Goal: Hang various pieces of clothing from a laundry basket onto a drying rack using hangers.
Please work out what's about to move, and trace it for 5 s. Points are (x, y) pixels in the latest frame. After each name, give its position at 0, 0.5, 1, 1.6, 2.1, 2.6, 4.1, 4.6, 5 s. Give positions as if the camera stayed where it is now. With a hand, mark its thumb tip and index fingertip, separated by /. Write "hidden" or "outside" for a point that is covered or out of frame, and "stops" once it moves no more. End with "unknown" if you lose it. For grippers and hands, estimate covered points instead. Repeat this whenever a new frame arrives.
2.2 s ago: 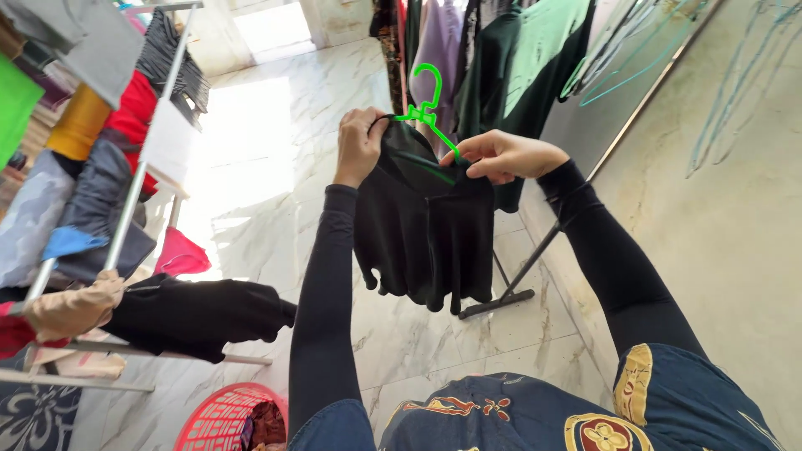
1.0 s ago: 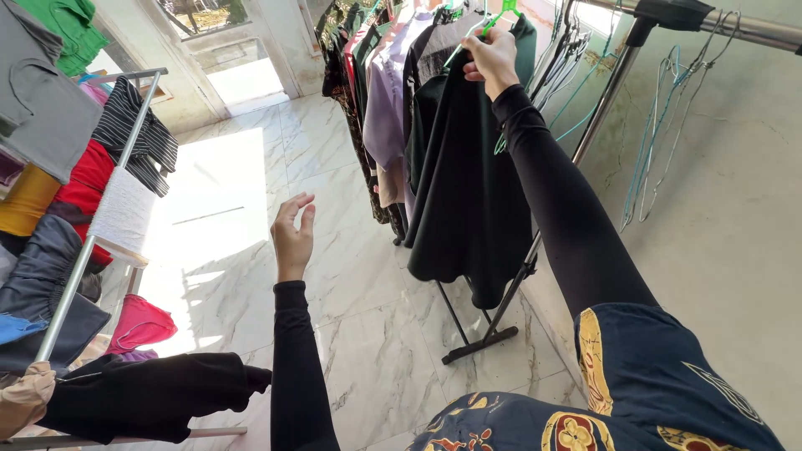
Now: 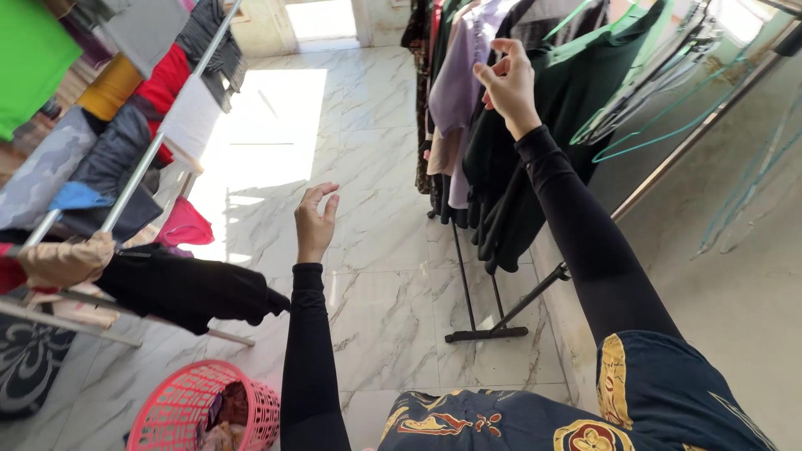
magenta patterned garment: (236, 401) (236, 401) (236, 401) (236, 401) (236, 401) (236, 401) (246, 430) outside outside
mauve-brown garment: hidden hidden (234, 403) (234, 403) (234, 403) (234, 403) (214, 422) outside outside
pale floral garment: (222, 438) (222, 438) (222, 438) (222, 438) (222, 438) (222, 438) outside outside outside
left hand: (335, 194)/(336, 187) (163, 304)/(163, 291) outside outside outside outside outside outside outside
right hand: (480, 63)/(497, 41) (254, 228)/(247, 208) (147, 349)/(140, 335) (126, 373)/(134, 365) (157, 370)/(169, 370) (212, 378)/(223, 376) (227, 411)/(222, 398) (101, 433)/(85, 430) outside

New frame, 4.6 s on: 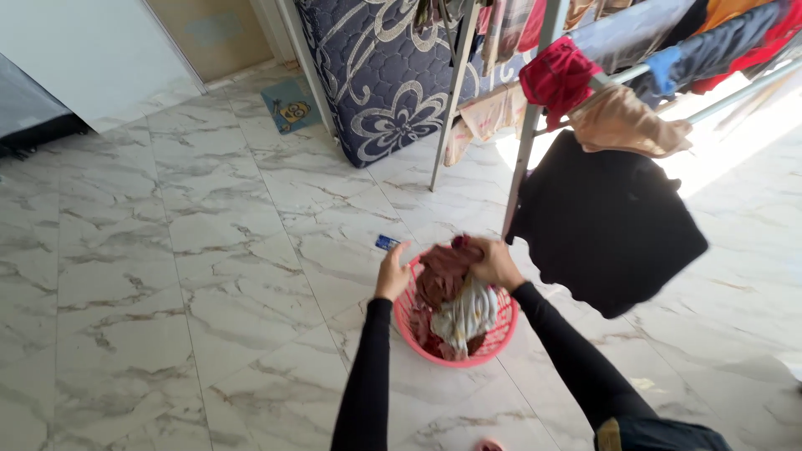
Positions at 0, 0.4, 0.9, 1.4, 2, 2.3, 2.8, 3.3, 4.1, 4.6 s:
magenta patterned garment: (436, 328) (450, 135) (443, 314) (434, 222) (424, 239) (424, 199) (464, 209) (465, 225) (446, 244) (470, 253)
mauve-brown garment: (445, 269) (437, 195) (445, 233) (466, 271) (497, 442) stops
pale floral garment: (466, 313) (495, 303) (567, 393) outside outside hidden hidden hidden hidden hidden
left hand: (413, 262)/(408, 242) (424, 231)/(397, 183) (402, 171)/(382, 116) (427, 143)/(414, 140) (389, 97)/(391, 101) (289, 55)/(306, 60) (294, 109)/(300, 122) (365, 193)/(360, 191) (316, 127)/(320, 127) (355, 171)/(353, 170)
right hand: (473, 260)/(466, 245) (487, 169)/(484, 152) (491, 161)/(479, 141) (487, 190)/(474, 185) (439, 228)/(446, 173) (488, 151)/(489, 151) (564, 22)/(577, 14) (505, 137)/(507, 122) (564, 121)/(565, 105) (582, 157)/(579, 143)

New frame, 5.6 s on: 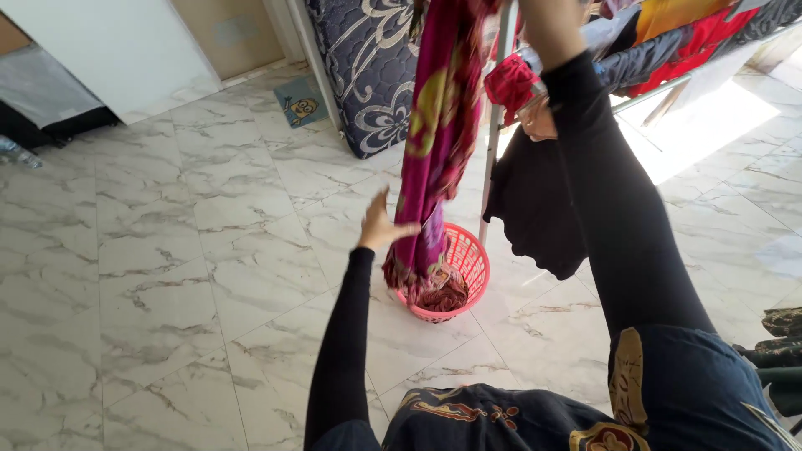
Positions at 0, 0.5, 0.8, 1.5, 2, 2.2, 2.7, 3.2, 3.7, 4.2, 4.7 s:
magenta patterned garment: (443, 200) (442, 194) (436, 218) (424, 217) (424, 198) (421, 194) (429, 222) (428, 224) (388, 249) (399, 250) (419, 248)
left hand: (418, 226)/(389, 187) (402, 150)/(411, 148) (391, 94)/(400, 93) (380, 141)/(365, 140) (373, 117)/(370, 105) (338, 107)/(334, 90) (369, 146)/(345, 139) (346, 149)/(361, 148) (393, 165)/(370, 170) (384, 154)/(358, 156) (384, 213)/(366, 199)

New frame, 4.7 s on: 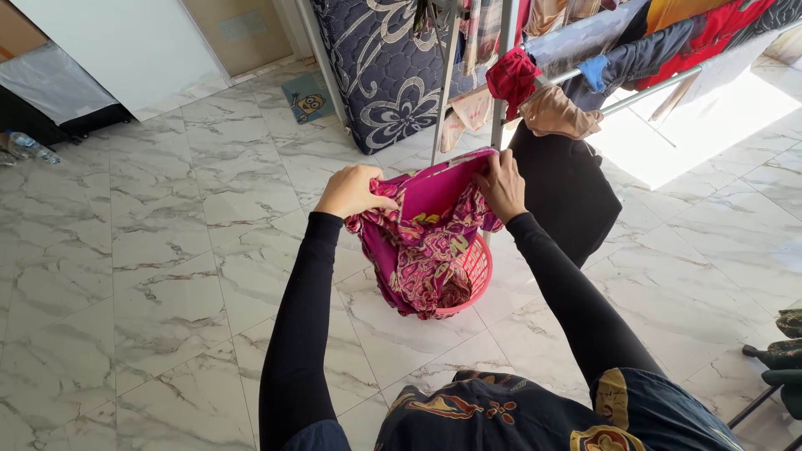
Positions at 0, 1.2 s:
magenta patterned garment: (426, 238) (446, 217)
left hand: (392, 202)/(374, 188) (387, 175)/(386, 165)

